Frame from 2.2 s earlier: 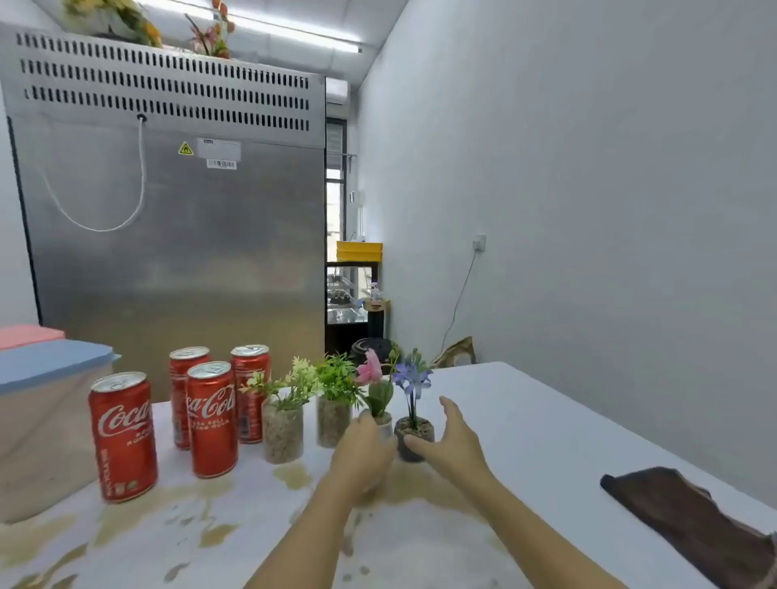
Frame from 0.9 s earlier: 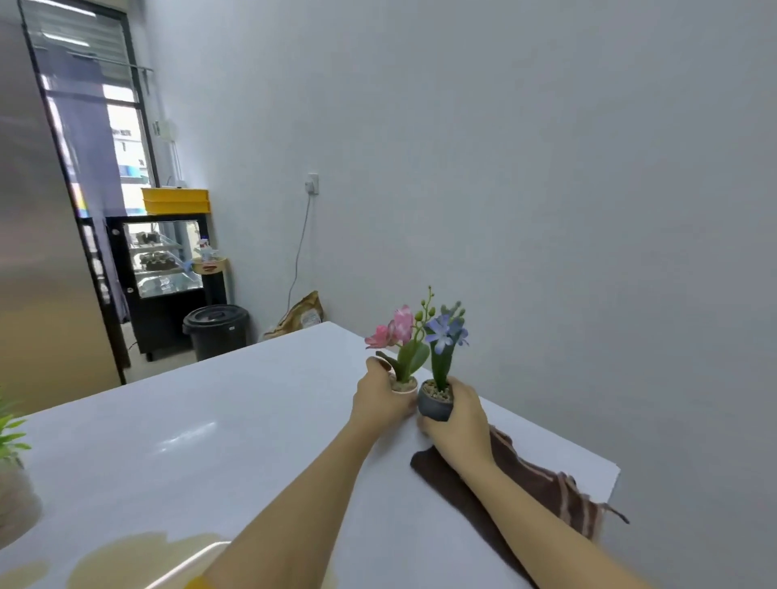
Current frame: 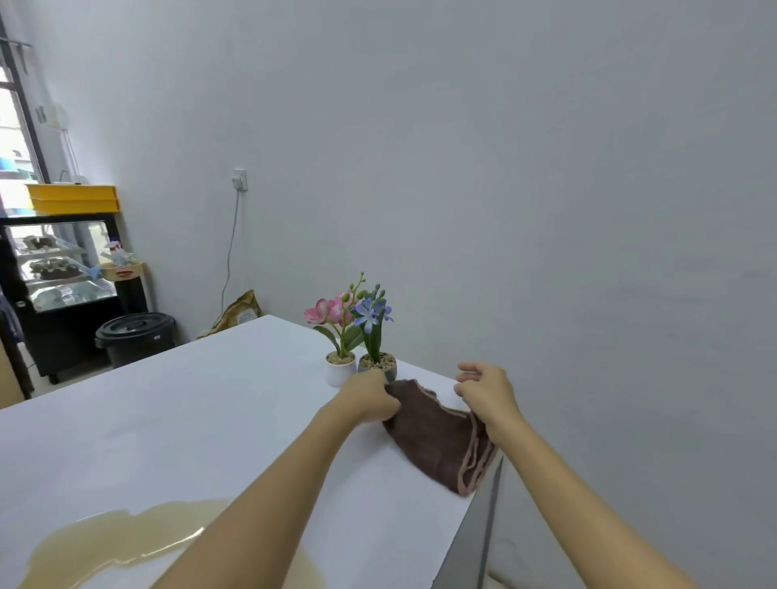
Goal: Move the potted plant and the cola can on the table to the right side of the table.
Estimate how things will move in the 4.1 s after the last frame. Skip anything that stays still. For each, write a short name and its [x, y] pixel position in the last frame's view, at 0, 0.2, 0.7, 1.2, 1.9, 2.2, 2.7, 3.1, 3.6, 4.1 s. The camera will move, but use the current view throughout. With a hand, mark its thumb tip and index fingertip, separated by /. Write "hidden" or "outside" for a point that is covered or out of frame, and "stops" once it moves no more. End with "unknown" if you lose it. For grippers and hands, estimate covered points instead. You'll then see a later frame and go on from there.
pink orchid in white pot: [339, 340] [339, 340] [339, 340] [340, 339] [374, 335] [376, 338] [336, 337] stops
blue flower in dark grey pot: [374, 340] [374, 340] [374, 340] [374, 340] [408, 339] [415, 341] [380, 350] stops
pale green plant in clear pot: outside outside outside outside outside outside outside outside outside [212, 376]
leafy green plant in clear pot: outside outside outside outside outside outside outside outside [2, 421] [280, 353]
brown cloth: [439, 435] [454, 444] [457, 430] [459, 417] stops
left hand: [392, 402]/[388, 399] [452, 402]/[446, 391] [380, 393]/[395, 389] [350, 377]/[323, 357] [391, 367]/[372, 351] [383, 375]/[354, 338] outside outside outside [235, 377]/[168, 341]
right hand: [465, 391]/[459, 369] [498, 390]/[488, 368] [422, 425]/[435, 406] [411, 396]/[437, 357] [389, 383]/[411, 350] [389, 387]/[413, 365] [43, 447]/[72, 425] outside outside [241, 375]/[270, 358]

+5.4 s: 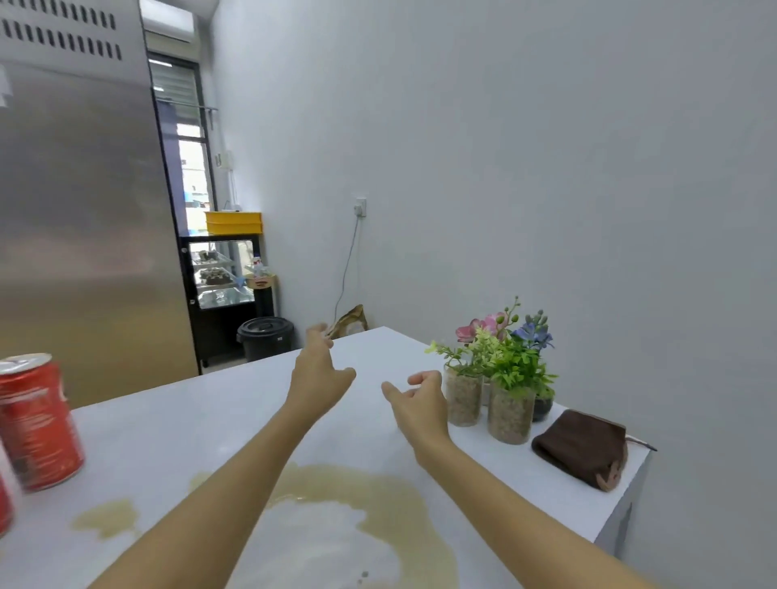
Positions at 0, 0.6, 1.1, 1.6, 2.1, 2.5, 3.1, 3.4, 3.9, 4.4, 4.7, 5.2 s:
red Coca-Cola can: [4, 508] outside outside [192, 395] [429, 394] [452, 395] [437, 380] stops
red Coca-Cola can: [34, 421] [34, 421] [41, 421] [287, 356] [477, 410] [495, 416] [461, 393] stops
red Coca-Cola can: outside outside outside outside outside outside outside outside outside [59, 386] [263, 378] [362, 372]
red Coca-Cola can: outside outside outside outside outside outside outside outside outside [181, 352] [322, 366] [403, 365]
left hand: [350, 370]/[326, 324] outside outside [229, 380]/[215, 345] [442, 389]/[443, 361] [446, 386]/[460, 357] [211, 328]/[232, 291] outside outside [119, 363]/[84, 321] [297, 364]/[277, 326] [385, 366]/[372, 328]
right hand: [386, 380]/[409, 380] outside/[13, 313] [3, 404]/[34, 357] [261, 326]/[296, 286] [444, 372]/[469, 335] [461, 380]/[482, 344] [258, 325]/[277, 275] outside/[17, 339] outside [162, 336]/[186, 298] [301, 354]/[309, 324] [392, 342]/[392, 326]

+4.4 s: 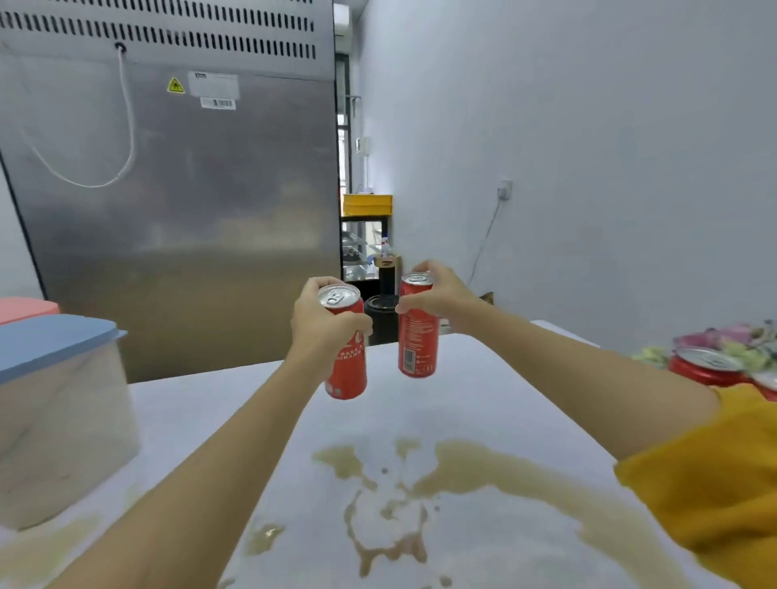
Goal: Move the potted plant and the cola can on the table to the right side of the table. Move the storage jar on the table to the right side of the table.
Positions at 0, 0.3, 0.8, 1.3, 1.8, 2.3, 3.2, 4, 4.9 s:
red Coca-Cola can: [344, 342] [494, 362] [599, 373] [673, 378] [656, 354] stops
red Coca-Cola can: [418, 325] [542, 359] [625, 371] [680, 336] hidden hidden [669, 333] stops
clear jar with blue lid: [55, 419] [55, 419] [55, 419] [55, 419] [55, 419] [58, 412] [267, 281] [536, 328] [572, 311]
left hand: [371, 328]/[347, 289] [516, 352]/[491, 310] [608, 369]/[589, 325] [645, 383]/[644, 335] [334, 345]/[343, 308] outside [245, 253]/[242, 222] [512, 304]/[515, 287] [361, 307]/[375, 265]
right hand: [394, 308]/[407, 275] [512, 342]/[518, 312] [610, 342]/[603, 324] [671, 306]/[671, 323] [406, 281]/[394, 257] [89, 343]/[126, 313] [272, 242]/[292, 225] [561, 302]/[542, 287] [419, 278]/[420, 243]

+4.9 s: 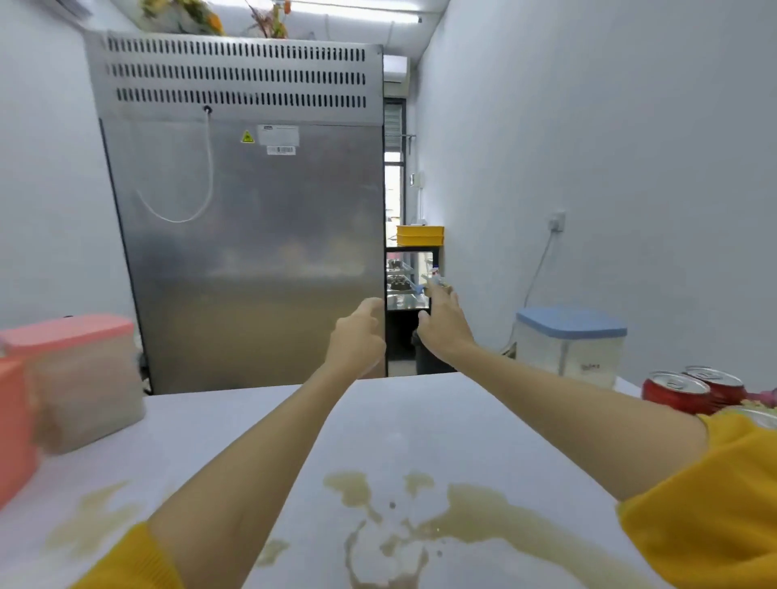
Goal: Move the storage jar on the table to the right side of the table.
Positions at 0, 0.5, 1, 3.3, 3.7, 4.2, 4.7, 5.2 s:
clear jar with pink lid: [78, 381] [36, 389] [49, 387] [477, 377] stops
coral plastic container: [12, 431] [12, 431] [12, 431] [12, 431] [12, 431] outside [30, 387] [407, 224]
left hand: [363, 340]/[381, 299] [1, 375]/[27, 347] outside unknown
right hand: [424, 314]/[427, 279] [108, 345]/[129, 316] [29, 352]/[41, 324] [504, 329]/[497, 342] [429, 292]/[423, 278] outside outside/[46, 321] [403, 190]/[437, 155]

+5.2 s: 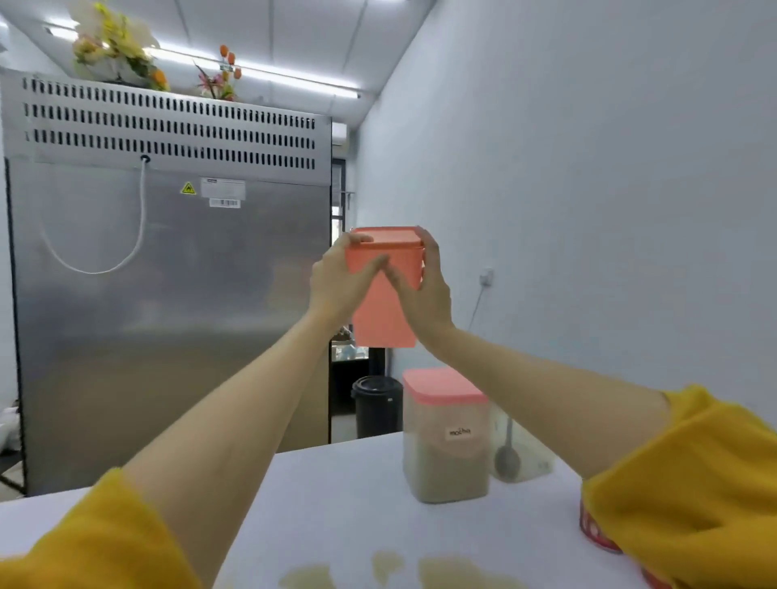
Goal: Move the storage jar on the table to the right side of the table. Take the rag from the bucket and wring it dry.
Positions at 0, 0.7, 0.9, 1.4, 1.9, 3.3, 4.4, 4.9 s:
coral plastic container: [386, 288] [489, 332] [489, 332] [489, 332] hidden hidden hidden hidden
left hand: [385, 251]/[371, 238] [495, 286]/[473, 261] [541, 309]/[520, 285] outside outside outside outside outside
right hand: [384, 258]/[414, 227] [511, 302]/[539, 277] [604, 318]/[617, 290] outside unknown

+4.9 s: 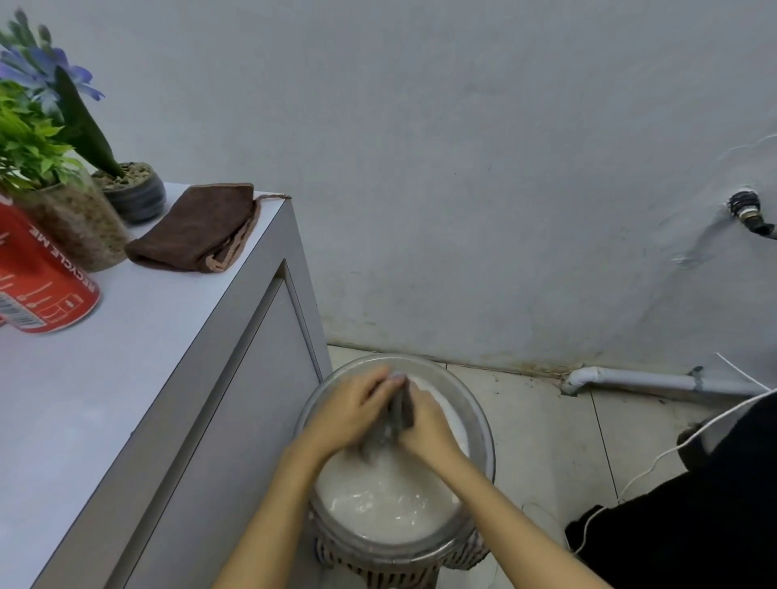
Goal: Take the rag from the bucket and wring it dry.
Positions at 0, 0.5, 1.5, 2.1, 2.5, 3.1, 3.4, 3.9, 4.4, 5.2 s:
grey rag: [388, 419] [397, 401] [381, 373] [387, 430] [384, 361] [384, 412] [384, 424] [415, 381] [393, 420] [411, 395]
left hand: [401, 377]/[389, 400] [383, 322]/[364, 351] [372, 261]/[344, 305] [373, 421]/[377, 433] [380, 266]/[398, 276] [364, 449]/[366, 450] [407, 444]/[388, 366] [381, 374]/[389, 359] [364, 354]/[373, 367] [397, 323]/[410, 333]
right hand: [390, 421]/[390, 392] [413, 359]/[430, 360] [412, 275]/[406, 291] [408, 430]/[406, 410] [409, 290]/[399, 304] [408, 448]/[398, 437] [379, 381]/[378, 386] [477, 332]/[479, 332] [412, 411]/[376, 416] unknown

